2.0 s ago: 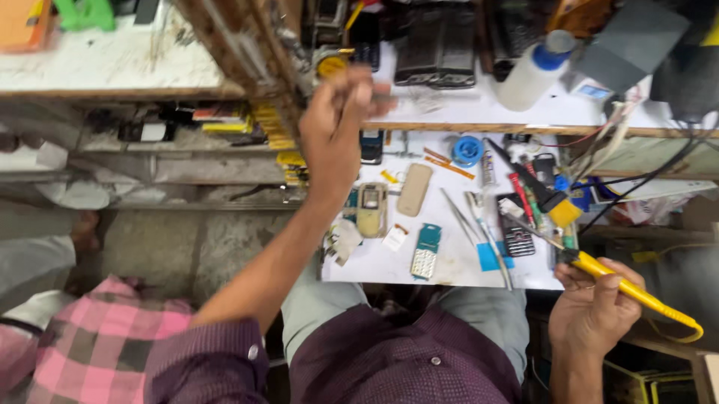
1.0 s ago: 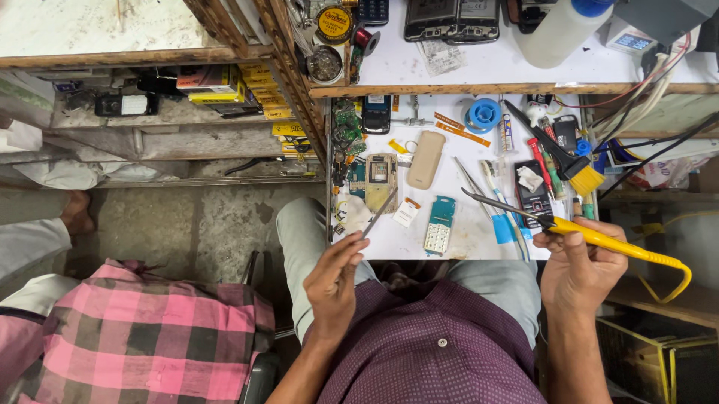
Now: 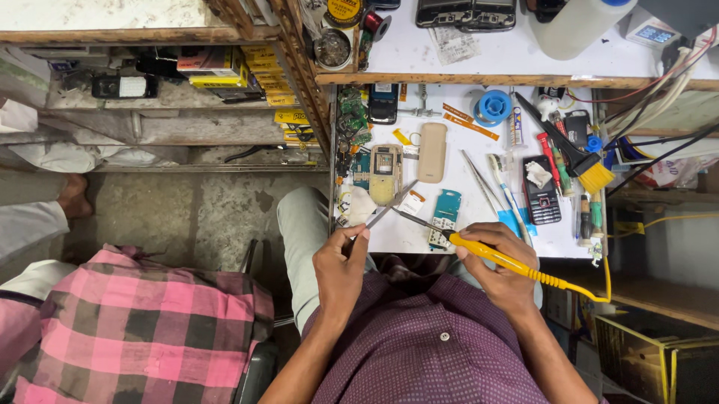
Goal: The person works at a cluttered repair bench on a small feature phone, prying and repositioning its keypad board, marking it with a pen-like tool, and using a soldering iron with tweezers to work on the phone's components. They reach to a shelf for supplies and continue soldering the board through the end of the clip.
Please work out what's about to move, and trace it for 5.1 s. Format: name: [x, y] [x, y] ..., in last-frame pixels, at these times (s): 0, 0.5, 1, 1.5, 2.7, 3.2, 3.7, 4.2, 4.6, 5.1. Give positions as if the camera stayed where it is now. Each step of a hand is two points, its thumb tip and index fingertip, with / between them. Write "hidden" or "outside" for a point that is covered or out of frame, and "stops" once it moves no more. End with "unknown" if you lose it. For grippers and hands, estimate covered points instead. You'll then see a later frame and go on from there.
yellow soldering iron: [485, 251] [482, 255] [469, 273] [465, 280] [491, 240] [471, 272] [474, 260] stops
right hand: [459, 248]/[465, 236] [453, 250]/[459, 236] [442, 264]/[444, 250] [444, 267]/[441, 254] [464, 237]/[464, 228] [445, 261]/[445, 248] [445, 255]/[443, 240] [454, 255]/[458, 241] [449, 254]/[451, 243] [452, 251]/[454, 238]

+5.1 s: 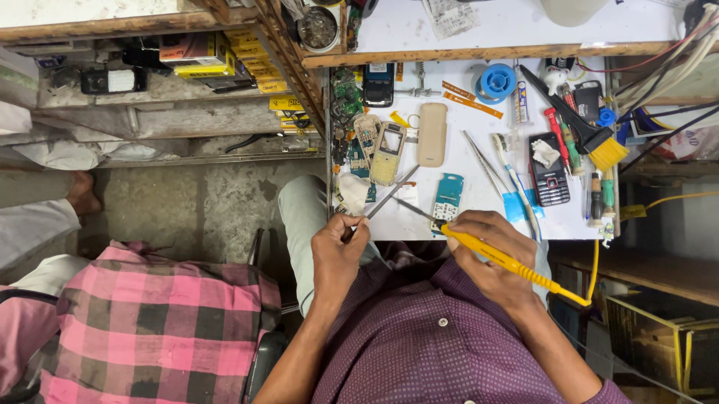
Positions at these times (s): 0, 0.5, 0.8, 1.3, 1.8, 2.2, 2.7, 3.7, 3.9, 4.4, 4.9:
yellow soldering iron: [480, 247] [481, 242] [472, 259] [480, 246] [579, 199] [671, 176] [711, 199] [638, 183] [618, 173] [553, 92] [428, 16]
thin metal file: [388, 196] [389, 197] [388, 197] [389, 195] [388, 195] [385, 197] [376, 195] [346, 173] [337, 162] [346, 157] [345, 149]
left hand: [365, 223]/[366, 225] [368, 225]/[369, 228] [366, 222]/[367, 225] [365, 222]/[366, 223] [364, 225]/[361, 225] [368, 224]/[361, 219] [363, 212]/[360, 209] [341, 201]/[339, 203] [342, 178]/[337, 181] [349, 178]/[339, 173] [345, 178]/[333, 166]
right hand: [453, 237]/[455, 224] [452, 233]/[454, 220] [447, 249]/[448, 234] [455, 239]/[456, 225] [560, 194]/[569, 183] [699, 181]/[685, 172] outside/[714, 186] [645, 185]/[638, 182] [611, 177]/[611, 174] [516, 98]/[532, 77] [384, 29]/[388, 5]

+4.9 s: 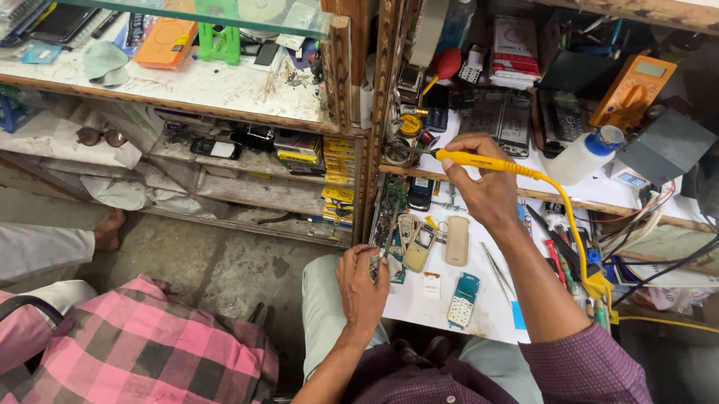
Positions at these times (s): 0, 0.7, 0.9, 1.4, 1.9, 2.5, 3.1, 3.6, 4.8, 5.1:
yellow soldering iron: [476, 162] [479, 155] [481, 156] [659, 202] outside [708, 264] [677, 286] [687, 311] [644, 314] [649, 317]
thin metal file: [388, 238] [388, 237] [387, 240] [386, 243] [388, 241] [385, 241] [394, 239] [407, 230] stops
blue solder wire spool: [509, 215] [509, 215] [509, 215] [509, 215] [509, 215] [509, 215] [509, 215] [509, 215] [490, 211] [497, 222]
left hand: [383, 261]/[377, 249] [384, 261]/[378, 250] [384, 261]/[379, 250] [382, 263]/[377, 253] [381, 258]/[375, 247] [374, 263]/[371, 253] [388, 262]/[384, 249] [496, 237]/[497, 204] [508, 225]/[492, 207] [510, 242]/[504, 212]
right hand: [446, 163]/[451, 150] [453, 155]/[458, 146] [454, 157]/[459, 145] [670, 203]/[664, 193] outside outside/[715, 246] [685, 287]/[684, 275] [682, 306]/[690, 298] [636, 305]/[644, 303] [640, 308]/[648, 306]

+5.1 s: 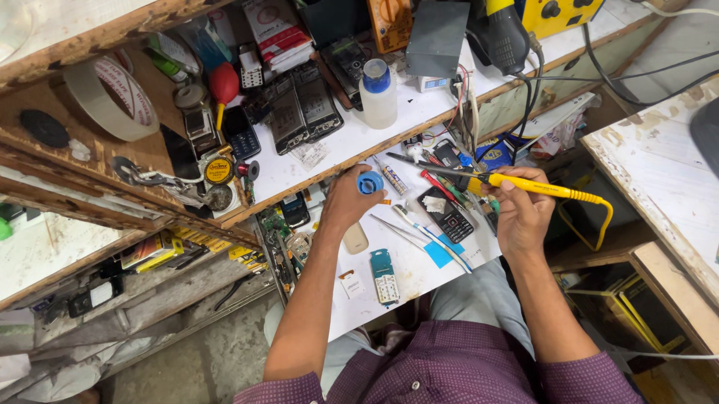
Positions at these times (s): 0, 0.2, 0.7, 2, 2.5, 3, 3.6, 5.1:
yellow soldering iron: [518, 184] [516, 186] [463, 200] [454, 198] [454, 197] [496, 187] [523, 182] [522, 198]
blue solder wire spool: [368, 183] [363, 186] [355, 190] [355, 188] [356, 187] [357, 187] [358, 173] [354, 174]
left hand: [387, 194]/[370, 169] [379, 196]/[369, 159] [373, 202]/[361, 172] [373, 201]/[361, 171] [372, 200]/[362, 170] [373, 200]/[353, 165] [372, 179]/[355, 169] [395, 317]/[367, 250]
right hand: [507, 182]/[513, 175] [505, 184]/[511, 176] [448, 199]/[451, 188] [438, 196]/[439, 186] [437, 195]/[438, 184] [491, 181]/[484, 175] [539, 169]/[526, 170] [534, 191]/[524, 190]

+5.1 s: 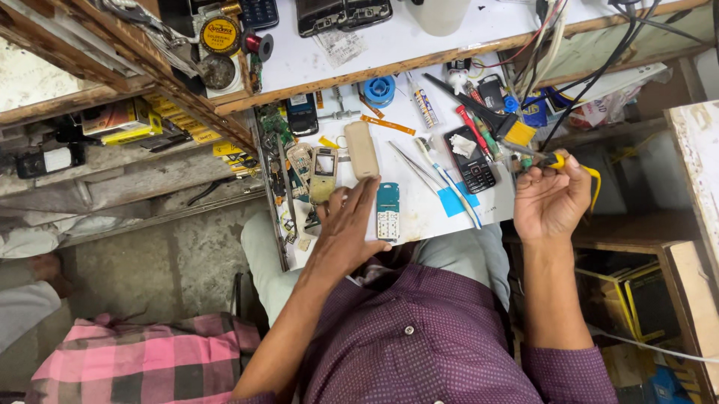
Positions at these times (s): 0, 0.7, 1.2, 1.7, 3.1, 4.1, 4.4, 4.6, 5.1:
yellow soldering iron: [556, 163] [557, 185] [537, 194] [491, 238] [465, 251] stops
teal phone keypad board: [388, 212] [388, 207] [386, 209] [376, 208] stops
left hand: [386, 254]/[374, 180] [399, 231]/[372, 222] [381, 223]/[379, 220] [373, 223]/[369, 222] stops
right hand: [573, 158]/[562, 154] [562, 185]/[557, 180] [527, 193]/[531, 183] [456, 231]/[469, 223] [432, 237]/[442, 231] stops

